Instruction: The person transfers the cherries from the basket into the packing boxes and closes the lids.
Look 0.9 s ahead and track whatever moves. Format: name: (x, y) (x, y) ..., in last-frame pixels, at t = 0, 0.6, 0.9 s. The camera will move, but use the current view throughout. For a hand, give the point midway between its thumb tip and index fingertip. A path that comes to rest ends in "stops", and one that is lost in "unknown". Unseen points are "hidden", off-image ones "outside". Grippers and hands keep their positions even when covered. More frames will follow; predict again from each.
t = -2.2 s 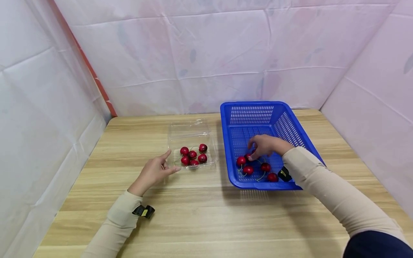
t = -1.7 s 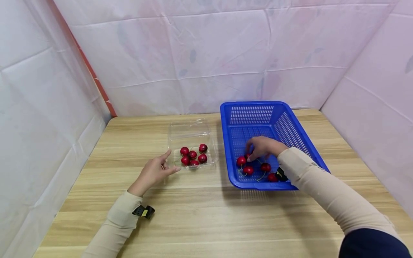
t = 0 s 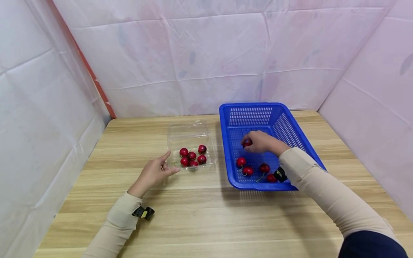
pair of red cherries: (247, 143) (244, 136) (240, 132)
right hand: (251, 148) (246, 139) (241, 136)

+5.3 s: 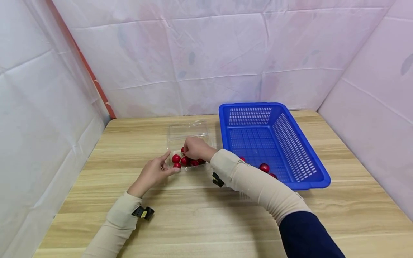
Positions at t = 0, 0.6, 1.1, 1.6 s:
right hand: (191, 156) (188, 155) (181, 153) (189, 140)

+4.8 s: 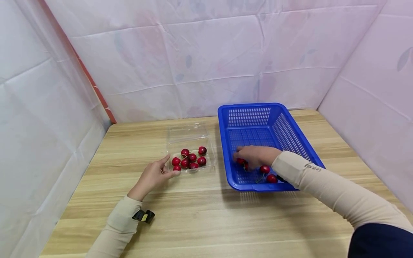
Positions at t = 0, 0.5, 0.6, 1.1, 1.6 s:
pair of red cherries: (243, 163) (243, 163) (242, 161) (244, 152) (240, 136)
right hand: (249, 169) (249, 168) (248, 166) (248, 157) (244, 141)

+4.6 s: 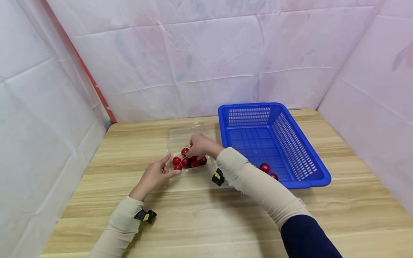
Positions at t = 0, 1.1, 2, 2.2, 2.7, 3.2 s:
pair of red cherries: (193, 148) (203, 159) (205, 160) (206, 160) (207, 154) (207, 154)
right hand: (196, 155) (203, 157) (204, 157) (203, 157) (189, 150) (188, 132)

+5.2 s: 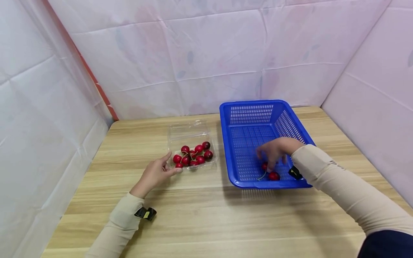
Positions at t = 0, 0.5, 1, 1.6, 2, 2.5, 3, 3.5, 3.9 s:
pair of red cherries: (270, 171) (272, 171) (268, 165) (261, 162) (253, 158) (248, 152) (246, 149) (244, 148) (243, 144)
right hand: (272, 167) (276, 173) (272, 167) (266, 164) (258, 159) (255, 154) (250, 145) (248, 143) (248, 141)

